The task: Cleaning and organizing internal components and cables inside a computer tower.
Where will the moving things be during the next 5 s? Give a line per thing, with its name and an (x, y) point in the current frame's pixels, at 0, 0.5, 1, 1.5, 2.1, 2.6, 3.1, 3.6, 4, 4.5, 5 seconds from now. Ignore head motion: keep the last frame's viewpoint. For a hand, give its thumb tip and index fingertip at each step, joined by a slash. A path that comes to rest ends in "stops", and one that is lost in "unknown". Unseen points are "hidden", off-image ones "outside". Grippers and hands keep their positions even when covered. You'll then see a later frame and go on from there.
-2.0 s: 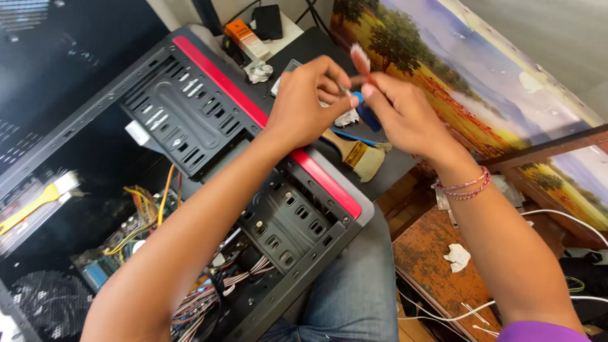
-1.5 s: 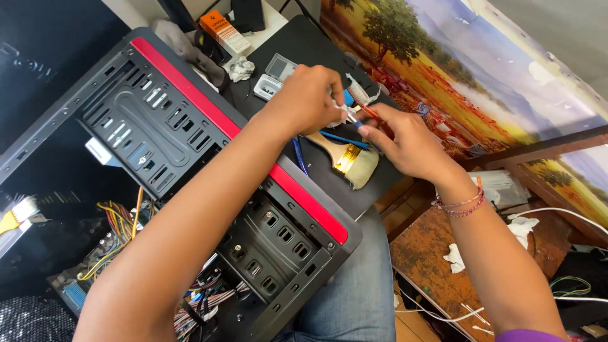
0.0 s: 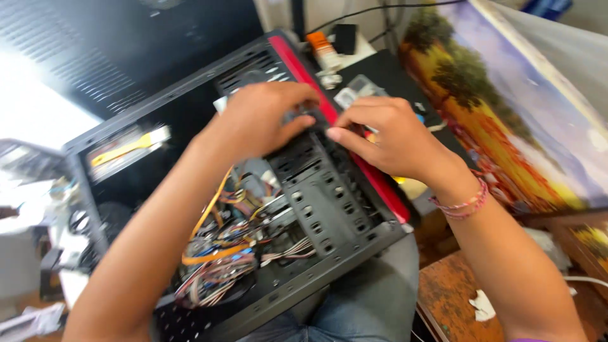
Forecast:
wide wooden paintbrush with red tip: (409, 183) (409, 183) (409, 183) (409, 183) (409, 183) (409, 183) (387, 164) (419, 107) (334, 139) (291, 156) (298, 151)
small yellow brush: (128, 148) (160, 146) (198, 125) (323, 126) (420, 135) (419, 144) (419, 152) stops
left hand: (311, 124)/(314, 102) (153, 166)/(146, 142) (170, 138)/(161, 127) (304, 131)/(296, 108) (408, 133)/(413, 119) (405, 140)/(412, 127) (415, 130)/(414, 125) (364, 126)/(365, 117) (281, 166)/(279, 158) (253, 182)/(254, 172) (260, 176)/(257, 168)
right hand: (333, 136)/(343, 132) (184, 162)/(175, 144) (178, 151)/(173, 134) (314, 141)/(331, 143) (430, 149)/(430, 138) (428, 168)/(430, 161) (385, 174)/(394, 157) (405, 119)/(404, 112) (329, 141)/(331, 124) (284, 174)/(286, 152) (288, 172)/(293, 155)

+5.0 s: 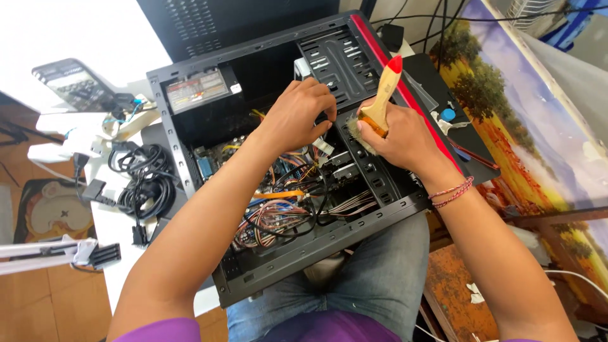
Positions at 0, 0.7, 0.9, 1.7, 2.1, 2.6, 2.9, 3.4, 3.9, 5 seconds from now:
wide wooden paintbrush with red tip: (379, 105) (371, 104) (372, 100) (423, 55) (449, 18) (415, 26) (386, 74) (418, 53) (439, 47) (449, 71)
left hand: (326, 128)/(326, 119) (341, 133)/(348, 106) (345, 125)/(349, 102) (368, 113)/(368, 67) (370, 145)/(362, 97) (366, 170)/(351, 125) (367, 177)/(352, 129) (357, 181)/(350, 132) (358, 186)/(349, 135) (398, 181)/(356, 123)
right hand: (359, 125)/(365, 113) (357, 127)/(360, 111) (356, 124)/(358, 111) (397, 97)/(392, 82) (423, 65)/(416, 41) (404, 77)/(386, 48) (387, 113)/(364, 95) (413, 103)/(390, 72) (421, 99)/(415, 68) (426, 114)/(423, 85)

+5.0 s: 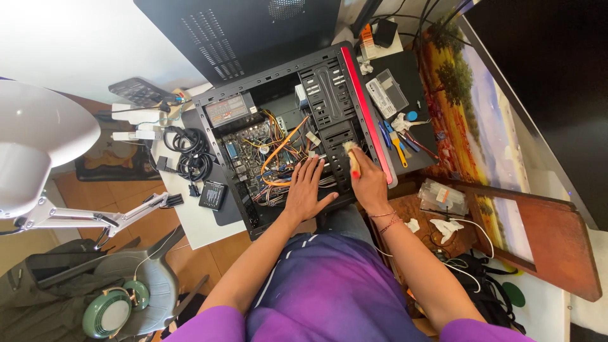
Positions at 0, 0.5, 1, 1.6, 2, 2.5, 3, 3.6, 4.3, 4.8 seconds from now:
wide wooden paintbrush with red tip: (353, 161) (359, 164) (349, 181) (354, 162) (351, 167) (350, 165) (331, 165) (349, 130) (341, 139) (345, 132)
left hand: (337, 194)/(320, 159) (333, 191)/(322, 158) (331, 190)/(326, 156) (330, 191)/(328, 157) (331, 191)/(328, 157) (330, 191)/(326, 157) (330, 191)/(325, 157) (330, 168)/(317, 139) (315, 121)/(317, 116) (314, 120)/(315, 118)
right hand: (353, 164)/(354, 148) (356, 173)/(360, 158) (355, 185)/(352, 166) (352, 168)/(354, 150) (348, 172)/(348, 156) (352, 169)/(348, 149) (340, 163)/(331, 145) (346, 125)/(346, 106) (341, 140)/(333, 130) (340, 130)/(332, 115)

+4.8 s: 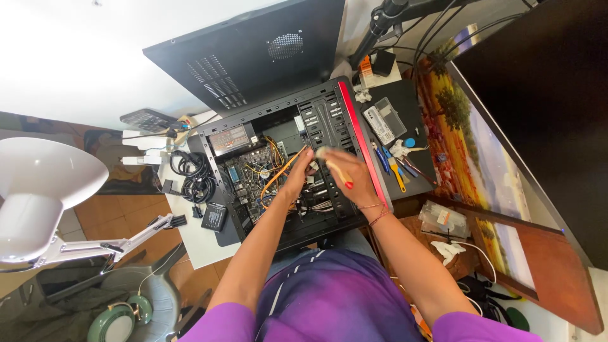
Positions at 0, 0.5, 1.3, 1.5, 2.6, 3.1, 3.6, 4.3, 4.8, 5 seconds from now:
wide wooden paintbrush with red tip: (336, 170) (339, 147) (332, 143) (339, 131) (329, 136) (330, 125) (319, 132) (319, 123) (323, 115) (324, 109)
left hand: (309, 152)/(310, 146) (302, 146)/(311, 148) (312, 143)/(310, 133) (309, 141)/(309, 135) (316, 150)/(307, 115) (318, 151)/(308, 114) (319, 152)/(306, 115) stops
right hand: (331, 167)/(323, 154) (339, 144)/(337, 130) (334, 140)/(332, 126) (337, 131)/(337, 117) (328, 145)/(335, 149) (331, 125)/(328, 104) (326, 131)/(317, 115) (325, 122)/(315, 110) (324, 113)/(322, 104) (328, 112)/(322, 96)

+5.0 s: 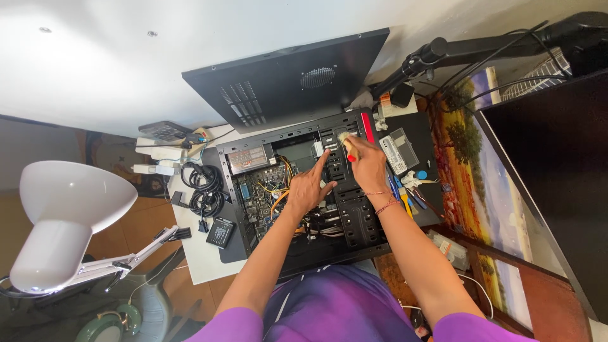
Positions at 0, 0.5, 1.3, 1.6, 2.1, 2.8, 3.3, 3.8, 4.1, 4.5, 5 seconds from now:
wide wooden paintbrush with red tip: (350, 147) (338, 159) (330, 139) (324, 142) (337, 131) (356, 141) (367, 190) (356, 209) (354, 218) (349, 232) (356, 236)
left hand: (337, 185)/(324, 149) (336, 186)/(323, 147) (339, 185)/(319, 143) (339, 188)/(314, 146) (339, 188)/(314, 145) (338, 188)/(313, 144) (337, 189)/(312, 147) (324, 199)/(328, 186) (328, 216)/(332, 205) (329, 225)/(333, 214) (336, 233)/(340, 223)
right hand: (352, 151)/(349, 135) (338, 161)/(336, 151) (335, 145)/(339, 145) (326, 147)/(325, 142) (345, 133)/(340, 123) (356, 151)/(365, 150) (362, 188)/(364, 177) (359, 211)/(352, 198) (356, 221)/(350, 208) (358, 233)/(350, 221) (347, 244)/(354, 242)

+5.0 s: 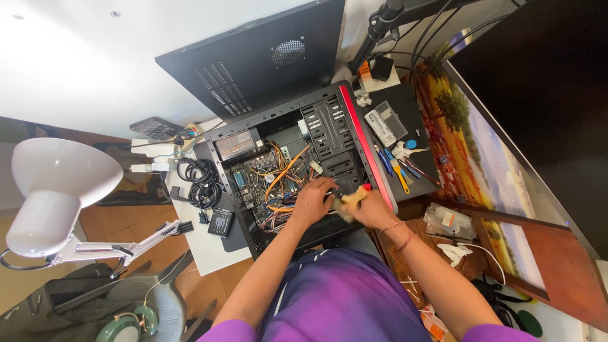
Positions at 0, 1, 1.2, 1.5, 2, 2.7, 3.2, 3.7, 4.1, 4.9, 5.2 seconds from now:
wide wooden paintbrush with red tip: (353, 199) (322, 97) (294, 103) (262, 119) (240, 142) (213, 153) (254, 127) (196, 157) (209, 168) (257, 184) (260, 178)
left hand: (332, 196)/(334, 187) (316, 183)/(314, 171) (303, 179)/(300, 166) (288, 181)/(282, 167) (252, 188)/(247, 179) (238, 194)/(236, 186) (237, 197)/(234, 187) (220, 197)/(216, 188) (220, 199)/(206, 182) (228, 203)/(214, 182) (226, 205)/(213, 184)
right hand: (345, 208)/(352, 206) (328, 99)/(326, 84) (298, 106)/(296, 95) (268, 118)/(266, 110) (244, 136)/(229, 128) (213, 160)/(212, 151) (246, 132)/(246, 121) (192, 155)/(187, 146) (202, 176)/(208, 173) (241, 186)/(246, 183) (249, 177)/(249, 180)

